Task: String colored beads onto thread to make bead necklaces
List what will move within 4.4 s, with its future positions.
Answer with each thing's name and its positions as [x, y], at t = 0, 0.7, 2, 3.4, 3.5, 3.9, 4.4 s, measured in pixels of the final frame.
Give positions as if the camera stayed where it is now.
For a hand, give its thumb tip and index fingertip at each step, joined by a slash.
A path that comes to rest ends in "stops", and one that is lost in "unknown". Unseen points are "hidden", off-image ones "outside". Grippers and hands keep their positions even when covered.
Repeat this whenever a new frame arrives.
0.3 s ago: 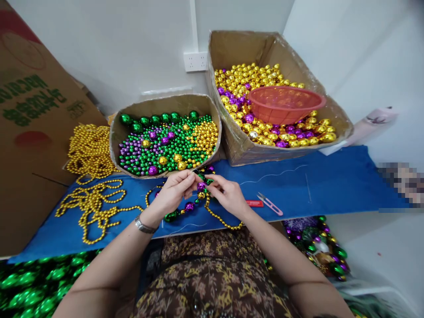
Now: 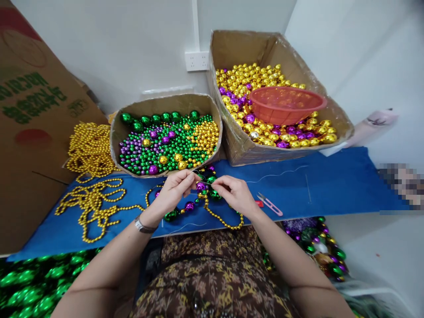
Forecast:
thin white thread: [266, 176] [265, 176] [264, 177] [264, 176] [264, 176] [264, 176] [239, 177]
left hand: [196, 174]/[200, 181] [196, 179]/[199, 189] [197, 179]/[200, 186] [195, 175]/[199, 182] [196, 175]/[199, 182] [197, 179]/[202, 184] [181, 179]/[179, 191]
right hand: [213, 185]/[212, 188] [219, 176]/[217, 179] [200, 185]/[198, 188] [206, 189]/[199, 189] [204, 190]/[199, 190] [207, 186]/[201, 181] [256, 165]/[250, 173]

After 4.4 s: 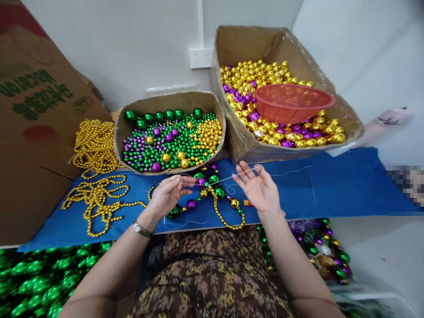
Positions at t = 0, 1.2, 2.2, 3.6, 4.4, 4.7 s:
green, purple and gold bead necklace: [199, 198] [211, 191] stops
red and yellow lighter: [248, 203] [248, 203] [248, 203] [252, 202] [226, 185] [225, 183]
thin white thread: [242, 177] [275, 176] stops
left hand: [184, 177]/[181, 189] [213, 181]/[217, 180] [214, 190]/[217, 178] [212, 190]/[212, 169] [217, 198]/[220, 173] [217, 197]/[220, 169]
right hand: [260, 164]/[254, 173] [216, 176]/[215, 185] [274, 204]/[271, 200] [255, 198]/[253, 190] [220, 186]/[224, 188] [219, 181]/[224, 187]

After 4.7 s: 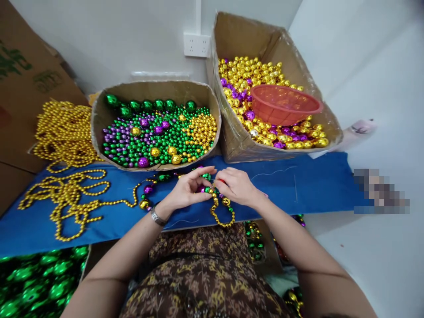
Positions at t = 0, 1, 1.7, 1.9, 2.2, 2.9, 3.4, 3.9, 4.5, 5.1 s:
green, purple and gold bead necklace: [207, 190] [211, 186] [211, 191] [213, 190] [215, 190] [215, 188] [214, 187] [217, 183] [222, 182] [223, 182]
red and yellow lighter: [221, 183] [233, 191] [228, 196] [229, 196] [234, 197] [233, 193] [236, 190] [240, 187] [230, 185] hidden
left hand: [212, 197]/[215, 168] [216, 192]/[213, 176] [216, 195]/[212, 187] [217, 195]/[215, 186] [218, 195]/[219, 186] [218, 193]/[218, 182] [218, 191]/[214, 182] [217, 186]/[216, 178] [222, 185]/[220, 179] [223, 185]/[220, 180]
right hand: [214, 180]/[217, 186] [221, 189]/[222, 183] [221, 193]/[216, 190] [221, 193]/[218, 189] [225, 196]/[221, 186] [222, 193]/[220, 188] [224, 190]/[222, 188] [233, 185]/[231, 179] [233, 185]/[226, 190] [232, 183]/[227, 193]

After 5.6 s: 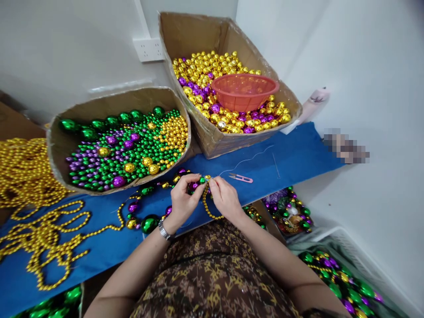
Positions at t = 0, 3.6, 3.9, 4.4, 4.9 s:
thin white thread: [241, 162] [241, 162] [241, 162] [241, 162] [201, 174]

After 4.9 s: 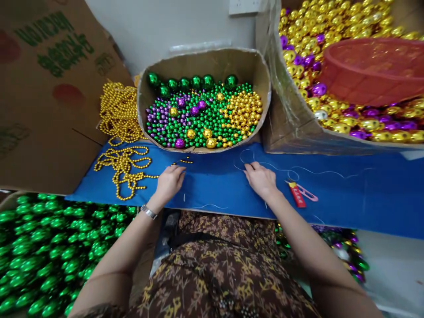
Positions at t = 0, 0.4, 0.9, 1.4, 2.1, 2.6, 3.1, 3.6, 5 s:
left hand: [185, 171]/[186, 169] [163, 161]/[165, 159] [170, 165]/[169, 168] [226, 153]/[228, 154] [225, 168]/[218, 159] [222, 180]/[211, 155] [227, 170]/[227, 171] [228, 177]/[225, 183] [229, 174]/[228, 179]
right hand: [245, 171]/[246, 167] [246, 172]/[247, 170] [247, 170]/[248, 171] [243, 170]/[244, 171] [230, 176]/[229, 179] [226, 177]/[223, 175] [247, 170]/[243, 173] [230, 184]/[227, 183] [249, 161]/[249, 163]

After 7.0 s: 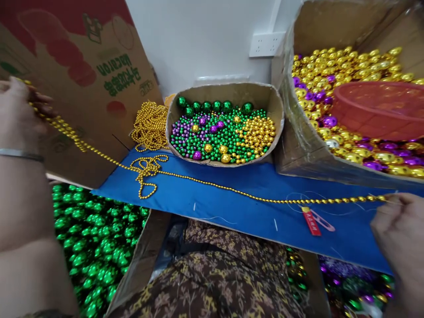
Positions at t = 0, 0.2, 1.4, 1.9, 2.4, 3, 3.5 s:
long gold bead strand: [151, 169] [150, 167] [158, 169] [160, 170] [154, 170] stops
thin white thread: [314, 210] [320, 213] [306, 199] [311, 200] [299, 203] [303, 201] [300, 199]

